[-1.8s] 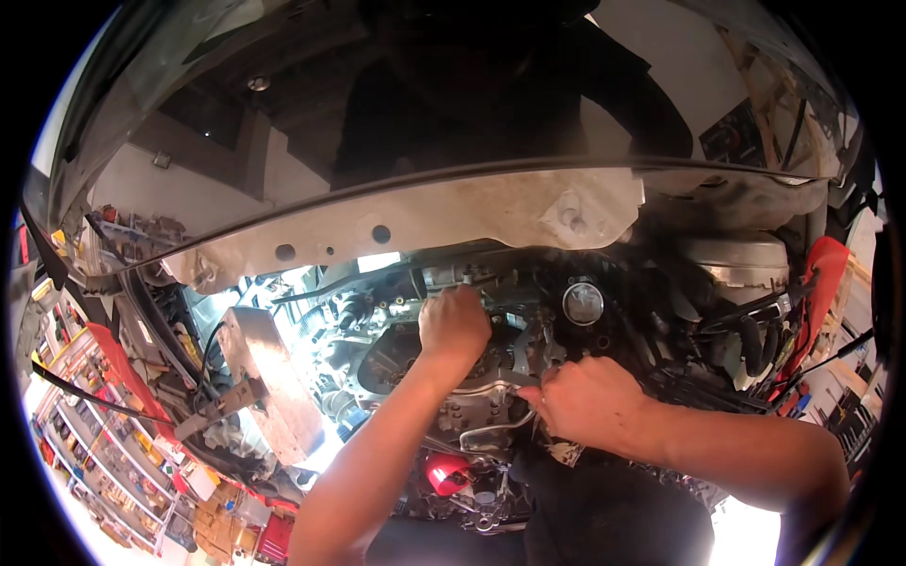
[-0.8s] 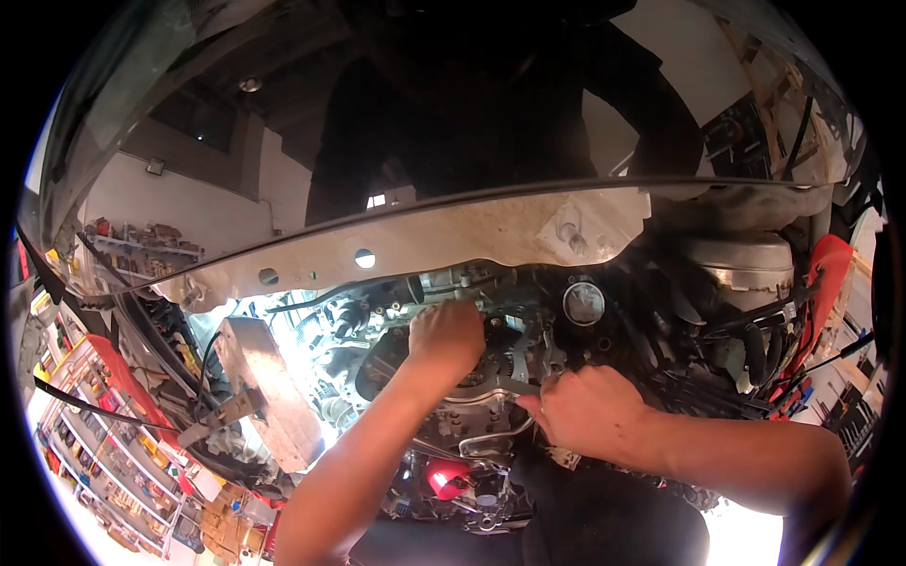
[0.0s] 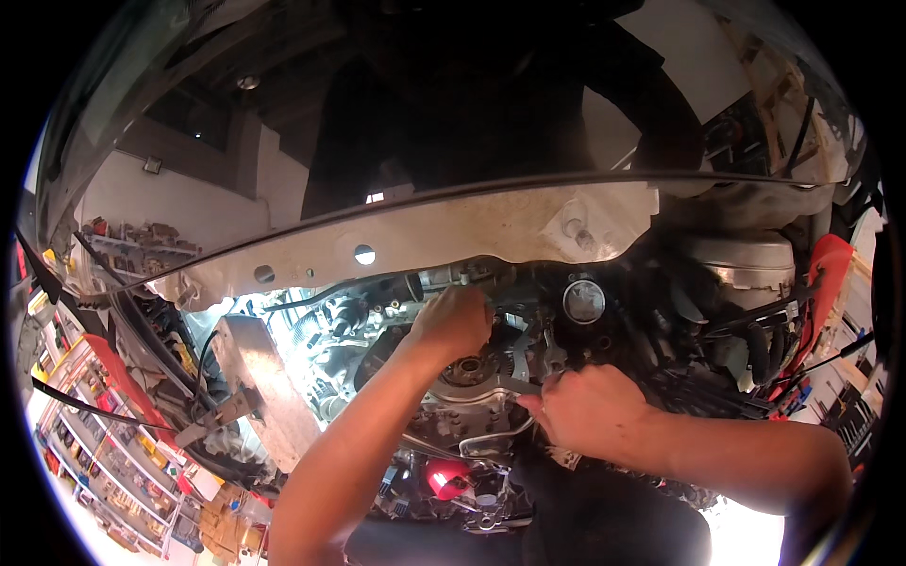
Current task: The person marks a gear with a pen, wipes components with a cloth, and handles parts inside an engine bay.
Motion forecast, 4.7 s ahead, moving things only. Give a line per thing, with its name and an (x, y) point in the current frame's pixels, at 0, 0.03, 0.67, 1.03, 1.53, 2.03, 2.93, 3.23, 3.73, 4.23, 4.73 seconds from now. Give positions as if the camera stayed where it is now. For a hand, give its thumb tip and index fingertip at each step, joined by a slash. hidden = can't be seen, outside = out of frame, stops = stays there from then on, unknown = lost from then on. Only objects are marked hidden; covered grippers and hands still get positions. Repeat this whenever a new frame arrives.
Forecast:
hook spanner with red handle: (521, 386) (520, 387) (518, 389) (519, 388) (518, 388) (520, 387) (520, 390) (517, 389) (522, 385) (508, 472) (470, 496)
left hand: (486, 308)/(473, 320) (485, 309)/(473, 320) (484, 312)/(474, 318) (478, 317)/(464, 318) (462, 317)/(454, 317) (458, 317)/(450, 319) (481, 334)/(473, 327) (482, 331)/(480, 329) (481, 322)/(473, 320) (480, 318)/(471, 318) (478, 311)/(466, 307)
right hand: (530, 405)/(568, 410) (528, 407)/(567, 409) (524, 410)/(566, 405) (528, 407)/(568, 411) (527, 406)/(568, 414) (528, 406)/(570, 413) (529, 407)/(569, 409) (528, 402)/(568, 403) (533, 389)/(577, 399) (532, 482)/(566, 460) (499, 495)/(515, 480)

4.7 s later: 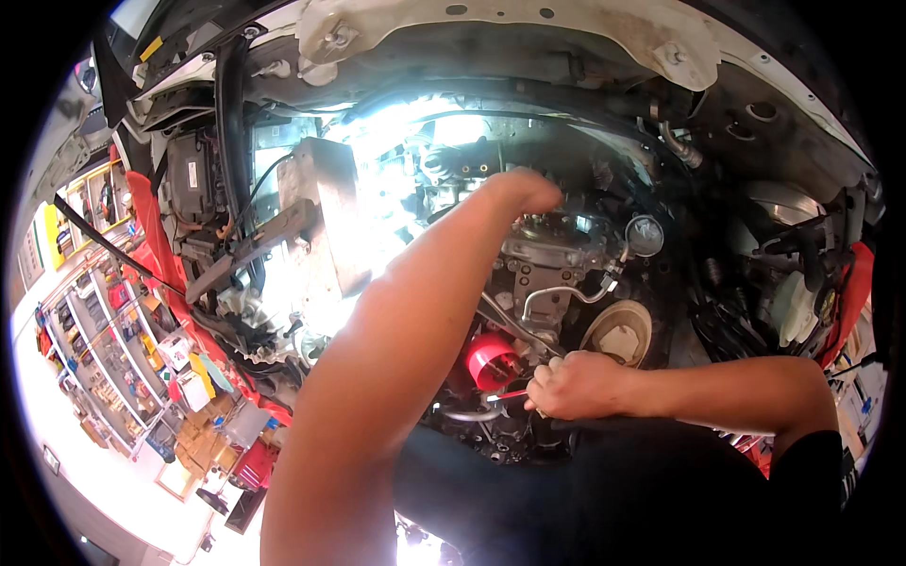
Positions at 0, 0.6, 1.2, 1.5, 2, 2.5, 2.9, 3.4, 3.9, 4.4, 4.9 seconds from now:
hook spanner with red handle: (504, 398) (523, 382) stops
left hand: (557, 200)/(542, 204) (554, 208)/(536, 212) (550, 209)/(540, 220) (549, 212)/(538, 223) (551, 210)/(529, 220) (556, 212)/(551, 239) (555, 210)/(549, 230) (550, 210)/(542, 229) (548, 214)/(531, 220) (544, 214)/(520, 221) (547, 208)/(519, 212)
right hand: (535, 404)/(556, 389) (562, 197)/(579, 205) (535, 250)/(567, 253) (536, 254)/(558, 252) (538, 256)/(540, 246) (535, 260)/(535, 243) (531, 253)/(541, 251) (532, 246)/(547, 250) (541, 228)/(543, 227) stops

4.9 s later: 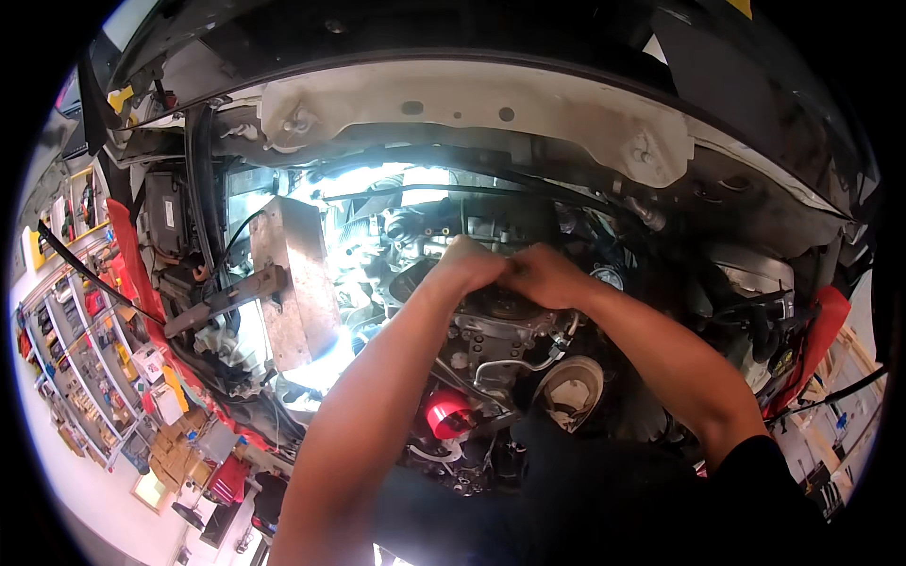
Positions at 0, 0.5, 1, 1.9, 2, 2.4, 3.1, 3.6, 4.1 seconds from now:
toothed metal gear with link arm: (501, 300) (501, 300) (501, 300) (501, 300) (501, 300) (507, 284) (506, 295) (503, 280) (463, 284)
left hand: (507, 266)/(481, 266) (514, 264)/(503, 269) (512, 265)/(504, 269) (489, 218)/(524, 224) (496, 217)/(523, 219) (463, 253)/(458, 255) (497, 274)/(473, 283) (494, 252)/(471, 281) (479, 293)/(446, 281)
right hand: (498, 282)/(503, 278) (543, 278)/(550, 274) (542, 286)/(554, 278) (514, 233)/(494, 193) (504, 231)/(485, 180) (498, 254)/(516, 249) (502, 253)/(501, 256) (495, 232)/(494, 230) (494, 279)/(482, 253)

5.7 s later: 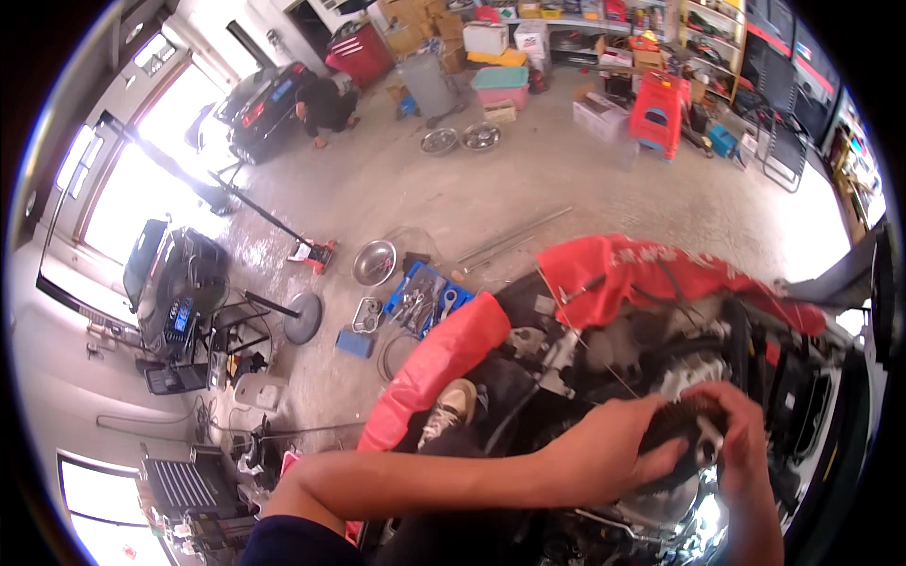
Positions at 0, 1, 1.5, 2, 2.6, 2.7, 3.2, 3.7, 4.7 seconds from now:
toothed metal gear with link arm: (679, 436) outside (409, 128) (454, 116) (437, 48) (430, 45) (384, 59) (322, 102) (317, 114)
small stained cloth: hidden hidden hidden hidden hidden hidden (380, 52) (357, 70) (313, 110)
left hand: (676, 446)/(665, 425) outside (399, 121)/(400, 125) (450, 108)/(454, 115) (432, 34)/(442, 49) (426, 30)/(437, 47) (400, 42)/(393, 62) (341, 89)/(332, 109) (328, 107)/(311, 130)

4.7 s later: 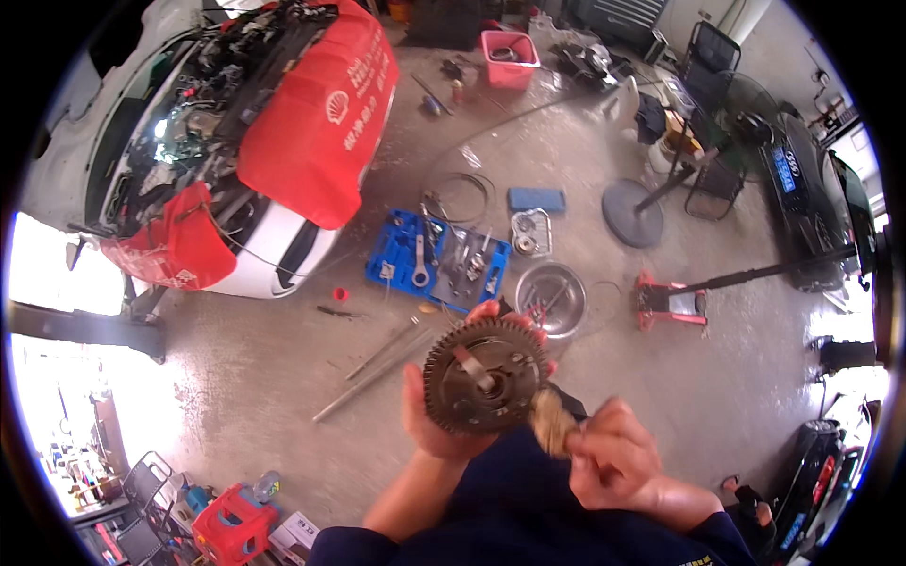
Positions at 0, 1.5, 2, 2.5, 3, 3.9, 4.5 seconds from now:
toothed metal gear with link arm: (486, 376) (625, 162) (611, 134) (551, 173) (536, 193) (548, 223) (556, 232)
small stained cloth: (552, 422) (645, 158) (612, 126) (564, 181) (535, 186) (543, 199) (536, 222)
left hand: (390, 373)/(488, 305) (598, 156)/(612, 161) (579, 134)/(586, 132) (534, 175)/(539, 176) (517, 197)/(529, 187) (531, 228)/(540, 214) (540, 235)/(548, 225)
right hand: (575, 447)/(566, 429) (630, 137)/(632, 145) (617, 116)/(611, 108) (569, 171)/(563, 170) (536, 182)/(528, 181) (545, 197)/(539, 200) (539, 218)/(535, 220)

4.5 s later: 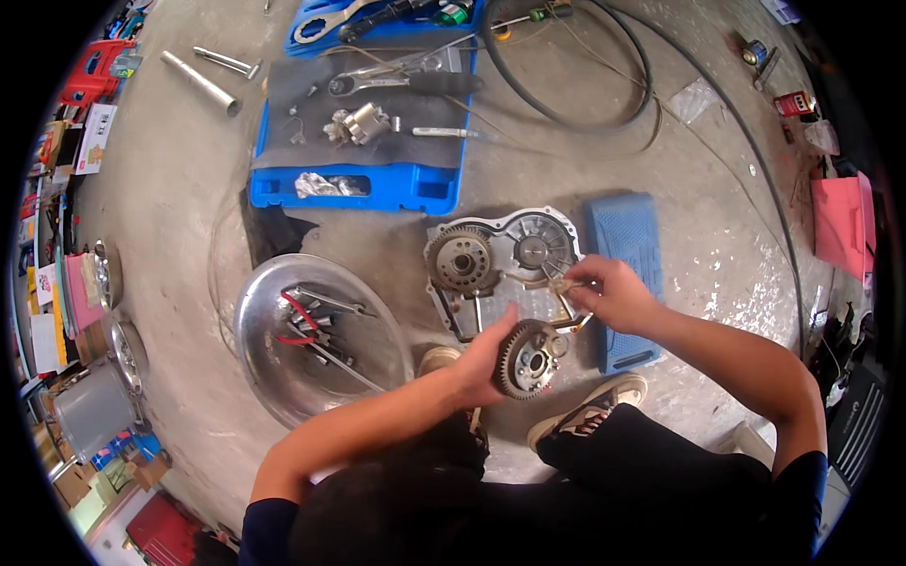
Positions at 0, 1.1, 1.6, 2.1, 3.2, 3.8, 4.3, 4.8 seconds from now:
toothed metal gear with link arm: (529, 359) (562, 430) (565, 440) (560, 452) (528, 358) (552, 316) (550, 332) (552, 336)
small stained cloth: (565, 286) (572, 370) (567, 377) (574, 404) hidden (561, 197) stops
white marker pen: (443, 133) (443, 133) (443, 133) (443, 133) (448, 134) (685, 315) (691, 338) (708, 350)
left hand: (514, 304)/(554, 329) (595, 359)/(616, 420) (604, 372)/(617, 434) (607, 383)/(612, 455) (504, 300)/(557, 329) (570, 259)/(542, 289) (536, 308)/(537, 296) (660, 364)/(617, 375)
right hand: (573, 295)/(567, 281) (626, 382)/(601, 368) (617, 386)/(584, 382) (621, 421)/(594, 407) (469, 145)/(468, 139) (673, 316)/(674, 319) (677, 320)/(664, 340) (688, 330)/(653, 319)

